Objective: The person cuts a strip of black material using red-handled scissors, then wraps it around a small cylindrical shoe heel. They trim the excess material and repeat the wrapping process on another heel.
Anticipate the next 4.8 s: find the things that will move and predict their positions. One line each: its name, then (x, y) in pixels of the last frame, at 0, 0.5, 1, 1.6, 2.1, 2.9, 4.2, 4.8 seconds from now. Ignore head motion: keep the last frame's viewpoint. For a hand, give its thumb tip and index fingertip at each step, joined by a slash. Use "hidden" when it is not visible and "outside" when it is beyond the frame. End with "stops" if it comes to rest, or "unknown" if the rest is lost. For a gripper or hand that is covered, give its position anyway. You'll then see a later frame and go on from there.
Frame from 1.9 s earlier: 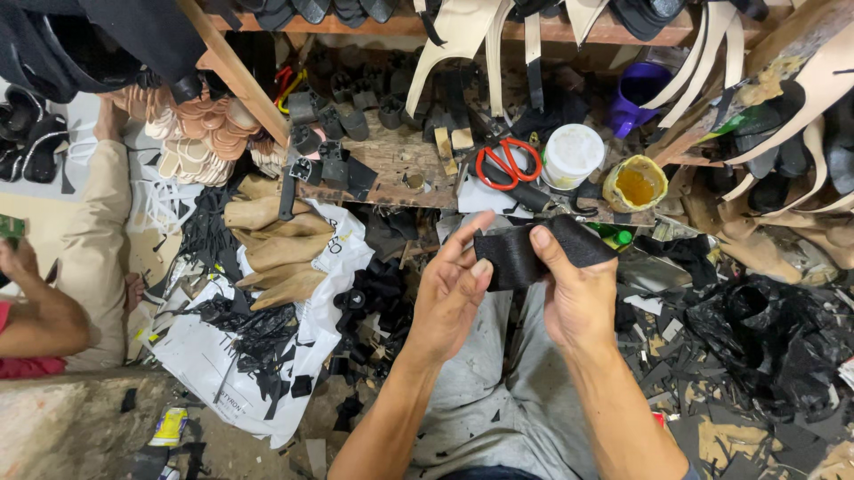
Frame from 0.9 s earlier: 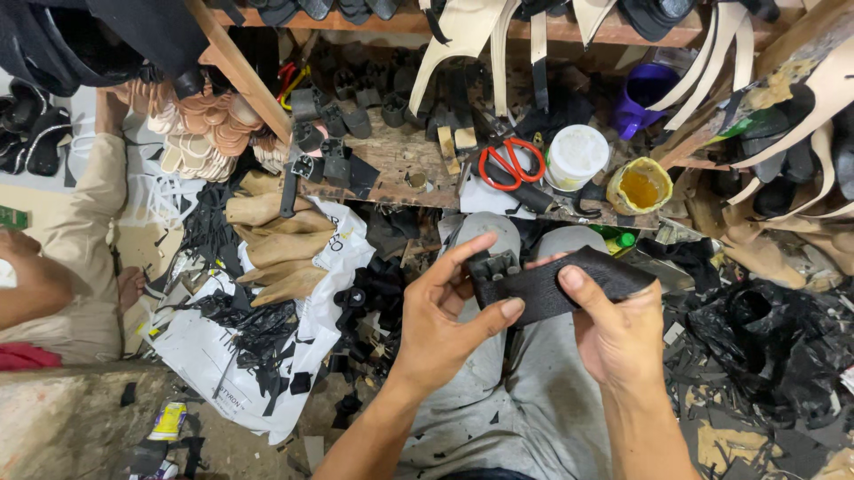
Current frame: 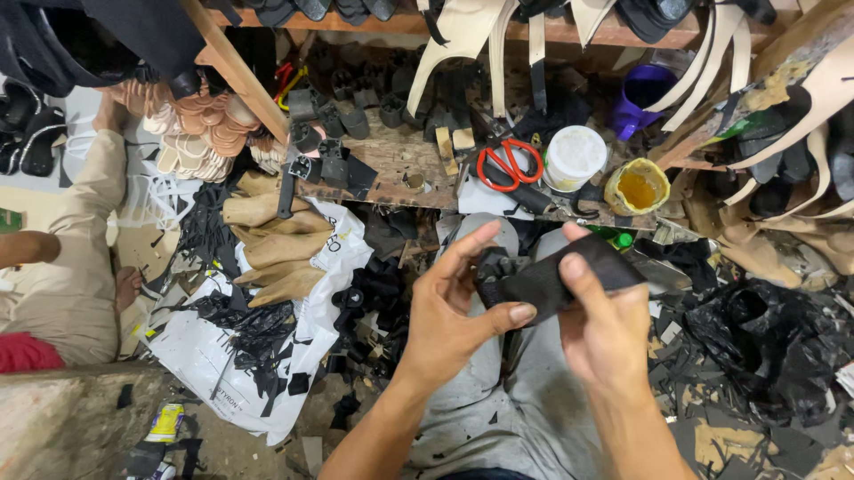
black block shoe heel: (496, 281) (498, 287) (497, 282) (504, 288) (497, 275) (510, 291) (444, 283) (443, 269)
black material strip: (567, 273) (619, 305) (570, 262) (576, 268) (606, 310) (590, 291) (507, 297) (485, 275)
red-handled scissors: (504, 152) (504, 152) (504, 152) (504, 152) (504, 152) (504, 152) (497, 149) (538, 241)
left hand: (528, 315)/(495, 227) (520, 327)/(489, 229) (509, 305)/(499, 226) (506, 293)/(498, 240) (506, 306)/(480, 230) (540, 315)/(517, 242) (443, 266)/(459, 259) (438, 263)/(448, 247)
right hand: (565, 269)/(574, 241) (611, 283)/(630, 285) (554, 251)/(565, 234) (558, 256)/(570, 244) (582, 293)/(600, 289) (541, 269)/(553, 262) (489, 159)/(501, 143) (521, 270)/(526, 285)

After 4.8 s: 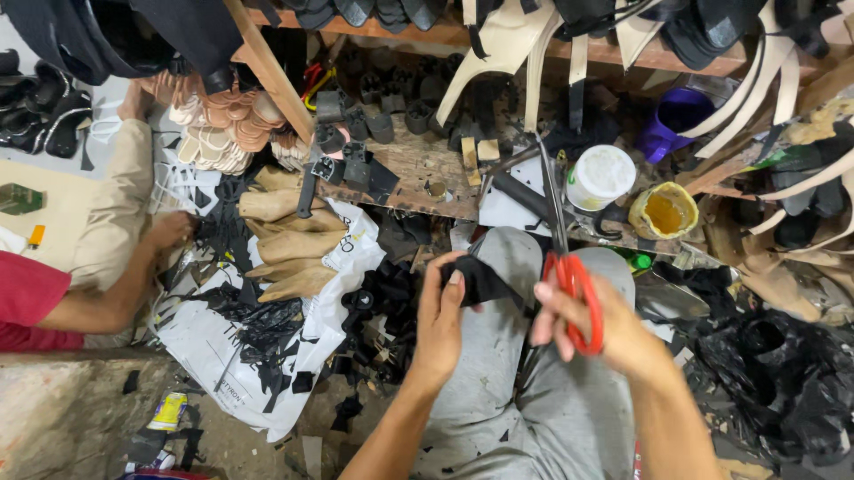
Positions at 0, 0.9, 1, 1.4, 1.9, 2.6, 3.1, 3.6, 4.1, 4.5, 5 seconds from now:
black block shoe heel: (460, 280) (507, 314) (499, 311) (511, 331) (506, 339) (464, 267) (527, 270) (529, 265) (533, 260) (524, 267) (518, 265)
black material strip: (502, 289) (575, 291) (574, 286) (602, 309) (594, 310) (588, 281) stops
red-handled scissors: (563, 261) (633, 388) (622, 429) (589, 397) (579, 397) (520, 471) (510, 467) stops
left hand: (456, 274)/(467, 258) (495, 342)/(513, 303) (488, 342)/(509, 298) (506, 362)/(537, 306) (499, 364)/(535, 313) (463, 300)/(466, 244) (523, 279)/(536, 244) (487, 252)/(529, 228) (535, 294)/(519, 220) (537, 298)/(519, 223) (536, 300)/(519, 233)
right hand: (540, 288)/(544, 303) (616, 424)/(635, 422) (611, 470)/(607, 412) (569, 445)/(591, 369) (560, 443)/(583, 411) (513, 442)/(517, 409) (524, 285)/(526, 234) (611, 249)/(562, 230) (554, 281)/(564, 270) (544, 289)/(553, 266) (536, 286)/(544, 279)

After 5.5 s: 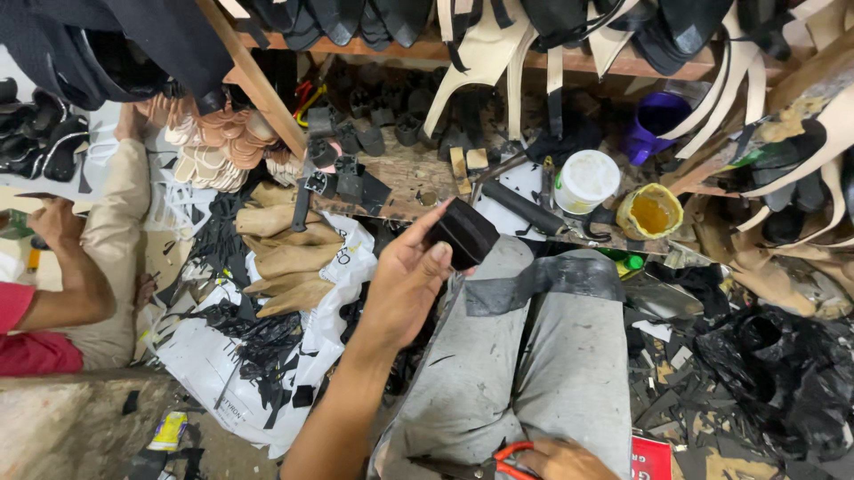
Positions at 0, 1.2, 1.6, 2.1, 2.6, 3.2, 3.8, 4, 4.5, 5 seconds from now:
black block shoe heel: (462, 235) (496, 251) (495, 254) (494, 254) (499, 267) (471, 244) (475, 258) (478, 267) (509, 294) (455, 267)
red-handled scissors: (504, 461) (568, 314) (572, 323) (571, 324) (565, 310) (576, 372) (506, 469) stops
left hand: (447, 245)/(453, 202) (489, 263)/(487, 215) (489, 267)/(488, 217) (486, 267)/(488, 218) (494, 277)/(491, 228) (444, 249)/(463, 203) (491, 265)/(478, 223) (474, 258)/(481, 227) (508, 294)/(509, 253) (449, 271)/(446, 247)
right hand: (526, 472)/(512, 459) (534, 355)/(588, 306) (537, 365)/(585, 317) (537, 365)/(590, 332) (528, 352)/(583, 309) (561, 376)/(563, 368) (523, 395)/(517, 370) (531, 335)/(522, 323) (522, 311)/(531, 316) (531, 386)/(533, 384)

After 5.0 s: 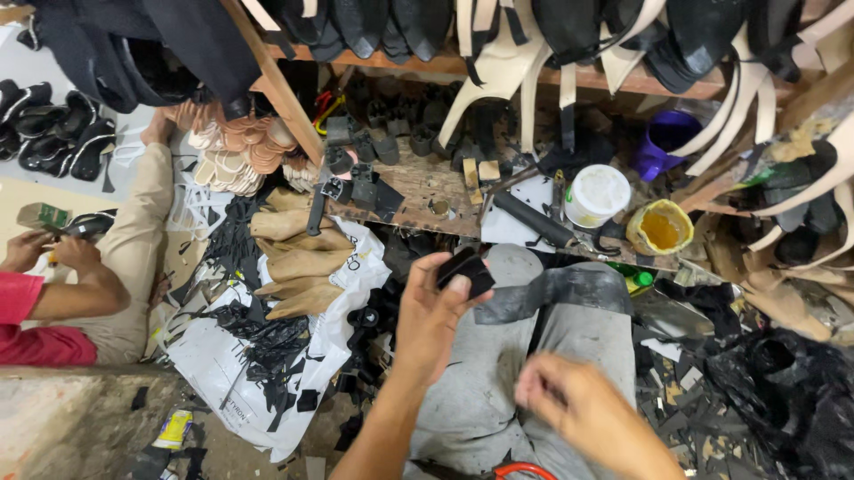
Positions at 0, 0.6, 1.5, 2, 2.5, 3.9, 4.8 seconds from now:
black block shoe heel: (464, 275) (427, 255) (501, 266) (493, 274) (495, 265) (490, 277) (537, 326)
red-handled scissors: (514, 472) (601, 435) (594, 347) (591, 344) (592, 345) (561, 355) (496, 479)
left hand: (459, 278)/(456, 255) (396, 260)/(424, 227) (507, 288)/(481, 245) (500, 292)/(480, 241) (507, 296)/(484, 242) (507, 305)/(479, 258) (536, 358)/(538, 298)
right hand: (536, 398)/(539, 396) (570, 420)/(586, 414) (561, 381)/(601, 319) (568, 365)/(587, 362) (567, 368)/(572, 367) (533, 384)/(568, 342) (585, 305)/(539, 273)

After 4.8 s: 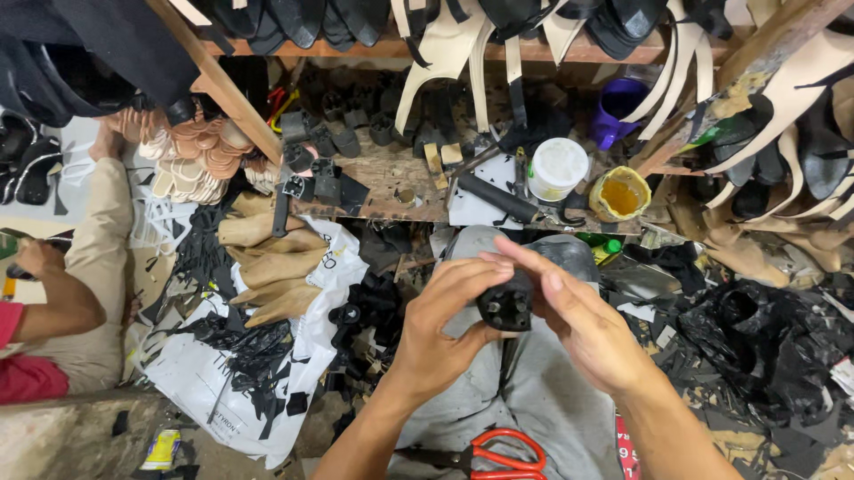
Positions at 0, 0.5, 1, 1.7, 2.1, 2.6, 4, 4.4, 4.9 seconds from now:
black block shoe heel: (507, 301) (510, 302) (495, 284) (506, 289) (509, 283) (508, 280) (504, 280) (516, 290) (499, 284)
left hand: (508, 333)/(504, 273) (516, 332)/(508, 273) (518, 300)/(482, 262) (512, 323)/(488, 264) (519, 320)/(502, 256) (517, 301)/(493, 255) (496, 299)/(473, 275) (526, 326)/(487, 292) (512, 306)/(479, 268)
right hand: (550, 276)/(505, 250) (535, 293)/(506, 258) (533, 284)/(496, 257) (528, 276)/(497, 256) (532, 270)/(500, 251) (535, 267)/(501, 248) (546, 273)/(506, 247) (541, 268)/(511, 260) (522, 284)/(508, 253)

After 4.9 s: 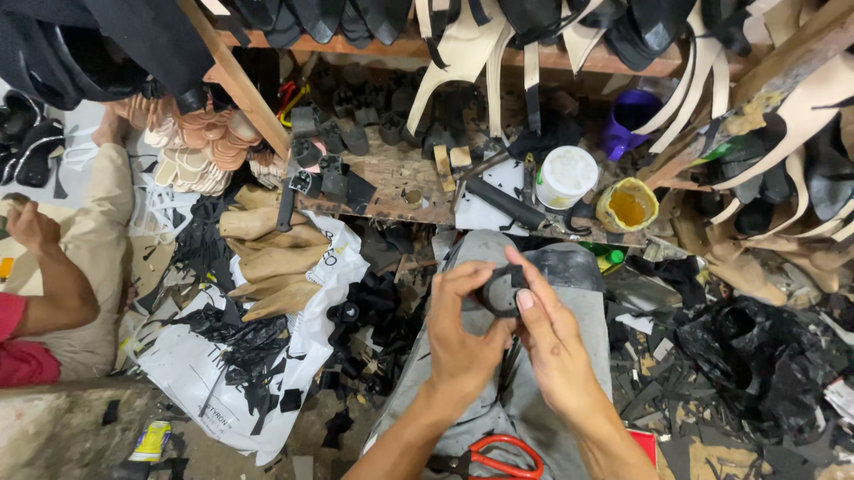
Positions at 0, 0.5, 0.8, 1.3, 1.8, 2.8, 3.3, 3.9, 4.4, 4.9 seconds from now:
black block shoe heel: (504, 289) (513, 295) (521, 286) (516, 287) (519, 278) (348, 316) hidden hidden hidden hidden
black material strip: (566, 265) (566, 265) (566, 265) (566, 265) (566, 265) (566, 265) (505, 281) (660, 270) (706, 347) (681, 326)
left hand: (516, 312)/(486, 273) (524, 326)/(505, 259) (530, 313)/(510, 266) (525, 308)/(502, 257) (531, 304)/(510, 250) (360, 313)/(339, 289) (468, 297)/(450, 279) (394, 201)/(378, 169) (358, 179)/(331, 140) (371, 185)/(343, 133)
right hand: (527, 291)/(514, 259) (538, 284)/(511, 261) (549, 275)/(520, 254) (551, 269)/(521, 249) (547, 275)/(519, 249) (547, 288)/(530, 275) (520, 296)/(516, 260) (699, 275)/(708, 269) (775, 318)/(783, 309) (737, 302)/(749, 297)

